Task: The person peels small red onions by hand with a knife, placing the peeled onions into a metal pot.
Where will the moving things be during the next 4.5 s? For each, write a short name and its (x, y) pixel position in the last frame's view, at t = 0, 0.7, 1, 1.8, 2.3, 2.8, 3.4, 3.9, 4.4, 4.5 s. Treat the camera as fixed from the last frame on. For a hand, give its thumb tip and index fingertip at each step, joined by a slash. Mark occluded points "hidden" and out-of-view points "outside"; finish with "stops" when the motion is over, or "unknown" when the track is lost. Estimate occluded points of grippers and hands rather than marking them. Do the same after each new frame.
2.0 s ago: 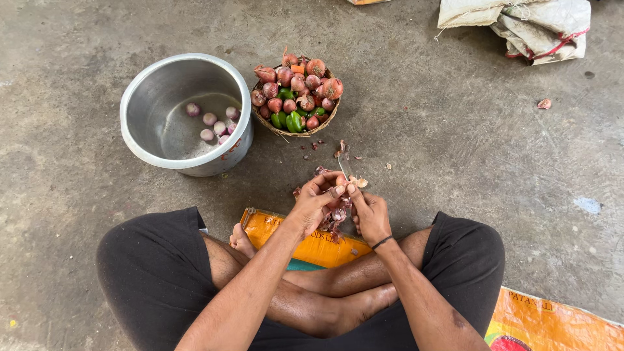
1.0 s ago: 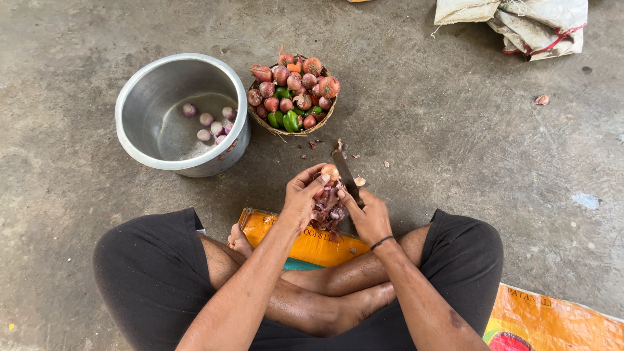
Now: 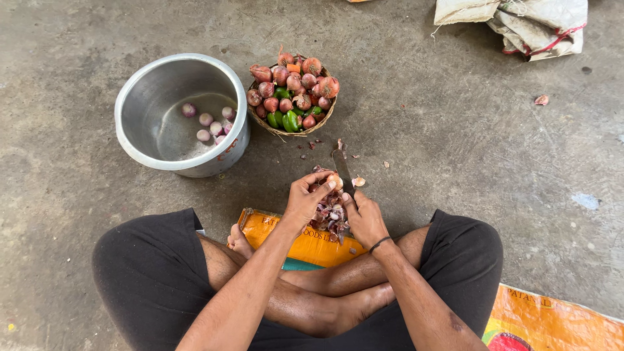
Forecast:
kitchen knife: (347, 183) (344, 179) (343, 179) (355, 181) (363, 183) (350, 187) (353, 194) (352, 189) (356, 198) (340, 199)
left hand: (335, 184)/(335, 176) (337, 191)/(342, 177) (337, 189)/(339, 178) (336, 189)/(335, 181) (323, 176)/(331, 172) (331, 182)/(337, 184) (331, 184)/(334, 188) stops
right hand: (346, 196)/(346, 203) (346, 190)/(344, 209) (352, 187)/(348, 207) (349, 188)/(362, 212) (352, 190)/(356, 200) (345, 193)/(350, 204) (343, 197)/(351, 211) (344, 196)/(352, 206) (343, 195)/(350, 210) (336, 205)/(344, 211)

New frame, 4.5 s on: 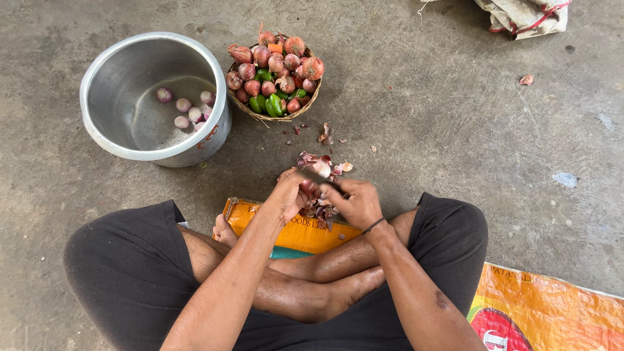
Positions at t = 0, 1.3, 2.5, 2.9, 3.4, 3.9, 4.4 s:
kitchen knife: (328, 183) (342, 173) (329, 189) (339, 177) (338, 177) (339, 168) (342, 174)
left hand: (315, 166)/(318, 171) (317, 173)/(326, 160) (311, 171)/(316, 172) (313, 165)/(318, 172) (318, 168)/(321, 174) (314, 165)/(320, 169) (317, 169)/(323, 169)
right hand: (324, 190)/(332, 196) (329, 185)/(334, 186) (322, 199)/(328, 193) (327, 189)/(339, 188) (328, 183)/(335, 193) (330, 180)/(333, 184) (332, 178)/(336, 187)

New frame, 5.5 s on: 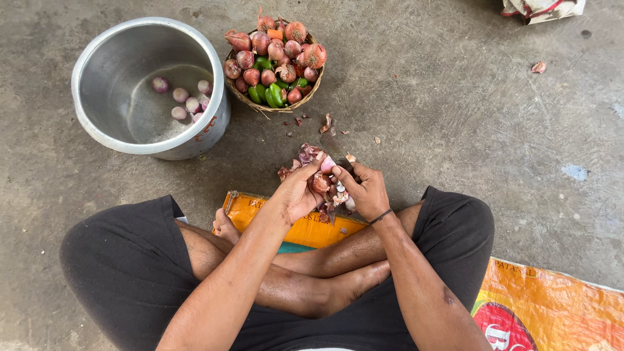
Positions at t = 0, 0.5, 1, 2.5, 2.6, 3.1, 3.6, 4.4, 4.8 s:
kitchen knife: (347, 168) (322, 185) (340, 166) (333, 165) (340, 163) (337, 162) (326, 181) (316, 189) (352, 153)
small pale red onion: (328, 165) (326, 164) (325, 170) (325, 170) (327, 167) (328, 168) (324, 164) (318, 161) (234, 104)
small red onion: (321, 182) (320, 183) (319, 184) (321, 184) (322, 185) (324, 185) (320, 182) (314, 178) (250, 132)
left hand: (318, 156)/(326, 162) (316, 157)/(323, 160) (322, 161)/(325, 167) (322, 159)/(332, 162) (321, 158)/(332, 162) (322, 160)/(331, 160) (316, 158)/(326, 158) (311, 160)/(319, 162) (239, 116)/(254, 109)
right hand: (337, 170)/(340, 179) (322, 193)/(330, 196) (336, 172)/(336, 183) (327, 177)/(337, 187) (328, 177)/(337, 181) (333, 175)/(339, 190) (323, 189)/(341, 195) (317, 196)/(325, 192) (350, 167)/(350, 178)

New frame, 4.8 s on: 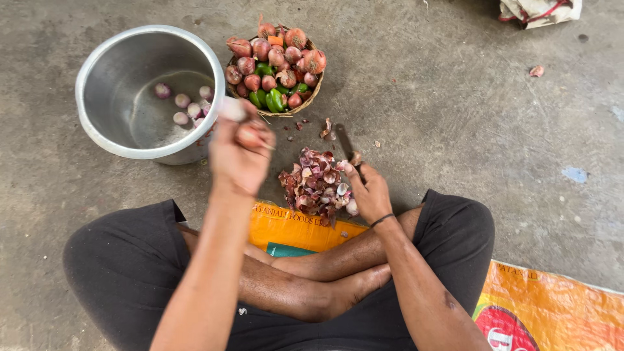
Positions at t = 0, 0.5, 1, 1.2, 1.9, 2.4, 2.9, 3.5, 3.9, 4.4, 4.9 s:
kitchen knife: (350, 155) (346, 161) (332, 174) (338, 167) (333, 169) (331, 160) (318, 193) (334, 170) (336, 172) (331, 162) (338, 159)
small red onion: (249, 137) (323, 170) (318, 164) (327, 174) (320, 166) (324, 166) (319, 159) (313, 160) (322, 163) (327, 168) (327, 165)
left hand: (237, 121)/(251, 114) (323, 172)/(324, 162) (318, 165)/(322, 157) (330, 177)/(333, 167) (322, 169)/(325, 156) (326, 172)/(324, 152) (320, 165)/(319, 149) (316, 163)/(313, 150) (322, 166)/(327, 157) (325, 174)/(330, 159) (321, 169)/(325, 159)
right hand: (348, 169)/(349, 181) (341, 173)/(342, 185) (336, 180)/(335, 195) (338, 179)/(335, 191) (332, 180)/(333, 195) (338, 166)/(343, 197) (315, 200)/(333, 205) (332, 181)/(339, 185) (351, 166)/(333, 190) (335, 171)/(341, 196) (340, 167)/(349, 196)

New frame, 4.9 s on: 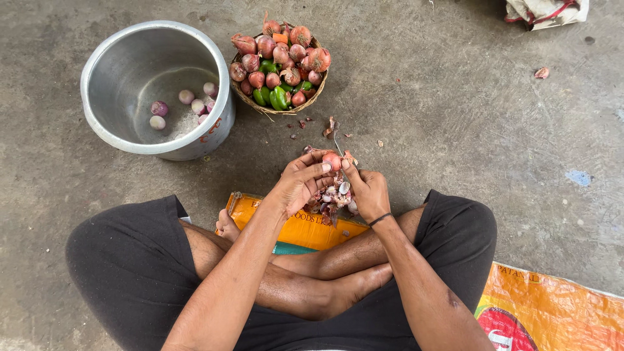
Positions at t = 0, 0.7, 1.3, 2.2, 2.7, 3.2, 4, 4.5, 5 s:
kitchen knife: (342, 156) (354, 159) (346, 160) (335, 159) (352, 158) (373, 150) (342, 154) (342, 162) (351, 158)
small red onion: (331, 162) (321, 153) (321, 154) (326, 162) (332, 167) (332, 164) (328, 159) (326, 158) (331, 165)
left hand: (326, 166)/(329, 155) (314, 155)/(314, 146) (328, 166)/(320, 148) (334, 170)/(332, 157) (337, 176)/(336, 156) (329, 166)/(335, 152) (325, 162)/(328, 148) (325, 161)/(329, 149) (331, 169)/(331, 154)
right hand: (345, 164)/(353, 193) (347, 169)/(359, 181) (346, 168)/(347, 172) (346, 171)/(347, 171) (344, 171)/(344, 168) (359, 161)/(361, 164) (349, 166)/(348, 161) (354, 172)/(349, 164) (343, 170)/(343, 164)

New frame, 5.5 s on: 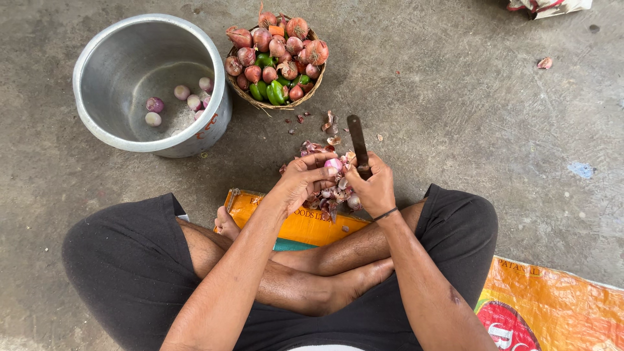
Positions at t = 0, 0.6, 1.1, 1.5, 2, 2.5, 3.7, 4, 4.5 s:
kitchen knife: (361, 153) (345, 165) (354, 159) (345, 166) (358, 160) (347, 163) (345, 155) stops
left hand: (332, 169)/(336, 156) (332, 173)/(332, 162) (331, 170)/(337, 158) (332, 171)/(333, 160) (329, 166)/(332, 154) (331, 169)/(334, 161) (320, 161)/(329, 147) stops

